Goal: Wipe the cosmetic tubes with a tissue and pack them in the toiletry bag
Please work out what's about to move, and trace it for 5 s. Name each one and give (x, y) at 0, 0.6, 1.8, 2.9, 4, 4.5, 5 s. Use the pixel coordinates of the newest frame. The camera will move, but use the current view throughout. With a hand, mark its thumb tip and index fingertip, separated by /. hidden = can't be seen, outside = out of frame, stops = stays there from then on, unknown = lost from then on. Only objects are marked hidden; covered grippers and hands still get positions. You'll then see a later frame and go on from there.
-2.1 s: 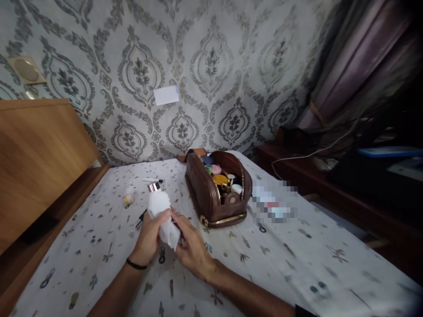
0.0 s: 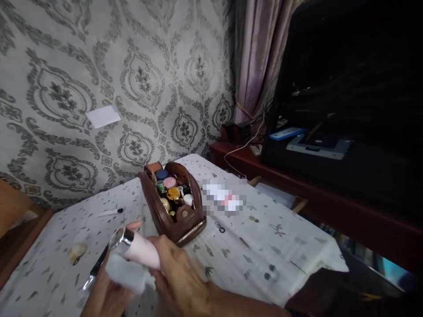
white tissue: (128, 274) (140, 249) (151, 204) (154, 201) (134, 207) (105, 252) (72, 252)
pale pink tube with silver cap: (139, 249) (154, 239) (163, 160) hidden (156, 178) stops
left hand: (146, 258)/(138, 232) (156, 239)/(154, 227) (153, 201)/(157, 192) (153, 199)/(160, 191) (136, 204)/(143, 193) (114, 242)/(115, 246) (68, 237)/(75, 233)
right hand: (150, 270)/(142, 249) (163, 271)/(164, 242) (165, 154)/(170, 154) (156, 177)/(156, 182) (167, 168)/(163, 173) unknown

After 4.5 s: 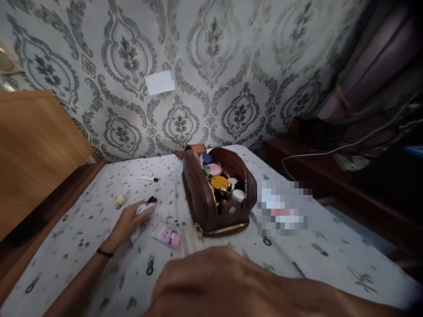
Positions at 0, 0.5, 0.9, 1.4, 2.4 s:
white tissue: (143, 211) (117, 200) (120, 198) (119, 196) (160, 224)
glossy black tube: (151, 201) (151, 201) (151, 201) (151, 201) (159, 216)
left hand: (151, 207)/(150, 209) (116, 187)/(120, 186) (126, 196)/(125, 195) (124, 191)/(125, 189) (163, 227)/(159, 214)

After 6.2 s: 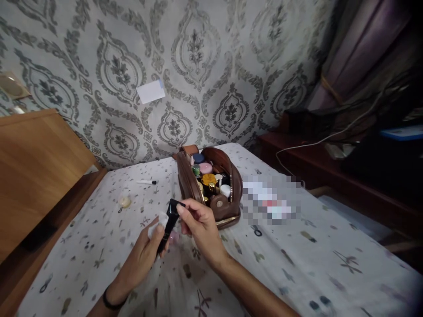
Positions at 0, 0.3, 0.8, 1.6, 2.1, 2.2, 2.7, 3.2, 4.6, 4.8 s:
white tissue: (159, 225) (159, 216) (145, 280) (158, 264) (156, 254) (156, 253) (143, 228) (140, 229) (171, 260) (171, 258)
glossy black tube: (169, 225) (159, 247) (163, 240) (164, 242) (162, 243) (161, 244) (163, 257) (160, 256) (175, 242) (170, 249)
left hand: (166, 221)/(167, 244) (162, 209)/(171, 241) (153, 247)/(170, 261) (172, 269)/(169, 255) (168, 249)/(168, 259) (169, 249)/(169, 255) (152, 218)/(153, 227) (152, 220)/(148, 236) (181, 267)/(183, 240) (176, 261)/(180, 237)
right hand: (175, 206)/(174, 211) (165, 216)/(166, 227) (176, 204)/(177, 204) (168, 236)/(169, 233) (165, 252)/(158, 236) (164, 255)/(157, 239) (168, 260)/(163, 242) (162, 267)/(161, 245) (177, 246)/(178, 241) (174, 251)/(171, 250)

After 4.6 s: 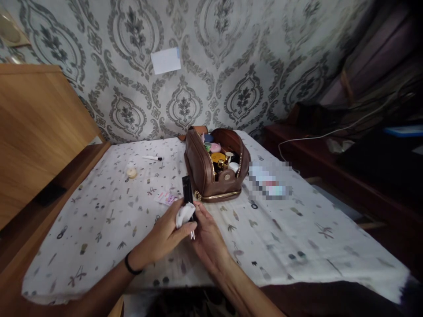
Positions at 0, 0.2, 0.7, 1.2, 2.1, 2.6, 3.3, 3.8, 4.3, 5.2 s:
white tissue: (184, 216) (185, 215) (188, 164) hidden hidden hidden hidden hidden hidden (190, 145)
glossy black tube: (189, 203) (185, 207) (246, 187) (314, 121) (239, 129) (228, 128) (202, 135) (201, 129) hidden hidden
left hand: (194, 221)/(194, 203) (191, 215)/(191, 200) (195, 155)/(197, 156) (192, 139)/(207, 147) (195, 146)/(211, 150) (189, 145)/(200, 144) (188, 146)/(200, 143) (193, 145)/(202, 137) stops
right hand: (192, 204)/(190, 203) (191, 207)/(185, 208) (247, 190)/(238, 181) (298, 124)/(291, 121) (234, 131)/(228, 126) (226, 130)/(223, 127) (203, 133)/(204, 141) (204, 134)/(201, 134) (201, 134)/(199, 135) unknown

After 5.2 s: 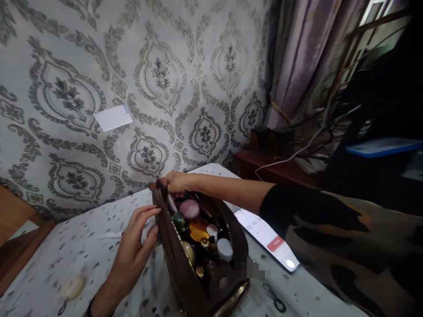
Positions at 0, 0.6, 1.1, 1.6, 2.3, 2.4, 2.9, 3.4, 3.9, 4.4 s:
white tissue: (148, 229) (148, 228) (148, 228) (148, 227) (147, 227) (147, 227) (145, 229) (134, 242) (77, 251) (79, 287)
slim white tube with black cap: (110, 235) (110, 235) (110, 235) (110, 235) (110, 235) (110, 235) (110, 235) (110, 235) (110, 235) (115, 262)
left hand: (155, 224)/(162, 211) (155, 222)/(162, 211) (155, 222)/(162, 211) (155, 222)/(163, 211) (155, 220)/(162, 210) (156, 221)/(162, 208) (152, 223)/(158, 208) (143, 233)/(147, 220) (90, 241)/(95, 240) (112, 246)/(120, 235)

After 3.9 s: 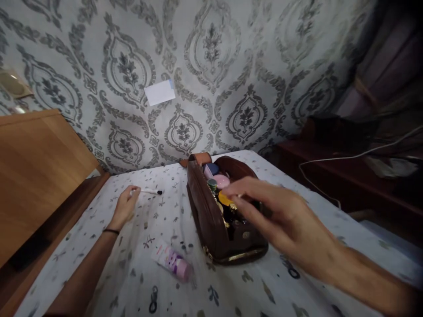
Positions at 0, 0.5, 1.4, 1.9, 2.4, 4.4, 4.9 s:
white tissue: (132, 194) (137, 213) (154, 279) (131, 250) hidden (167, 275) hidden
slim white tube with black cap: (151, 191) (157, 208) (171, 254) (159, 251) (165, 244) (163, 238) (178, 257)
left hand: (140, 189)/(141, 191) (152, 198)/(157, 193) (164, 276)/(167, 279) (134, 232)/(139, 244) unknown
right hand: (232, 199)/(218, 199) (173, 274)/(163, 278) (171, 264)/(173, 259) (167, 275)/(171, 275) (164, 273)/(173, 276) (158, 297)/(169, 279) (177, 280)/(177, 267)

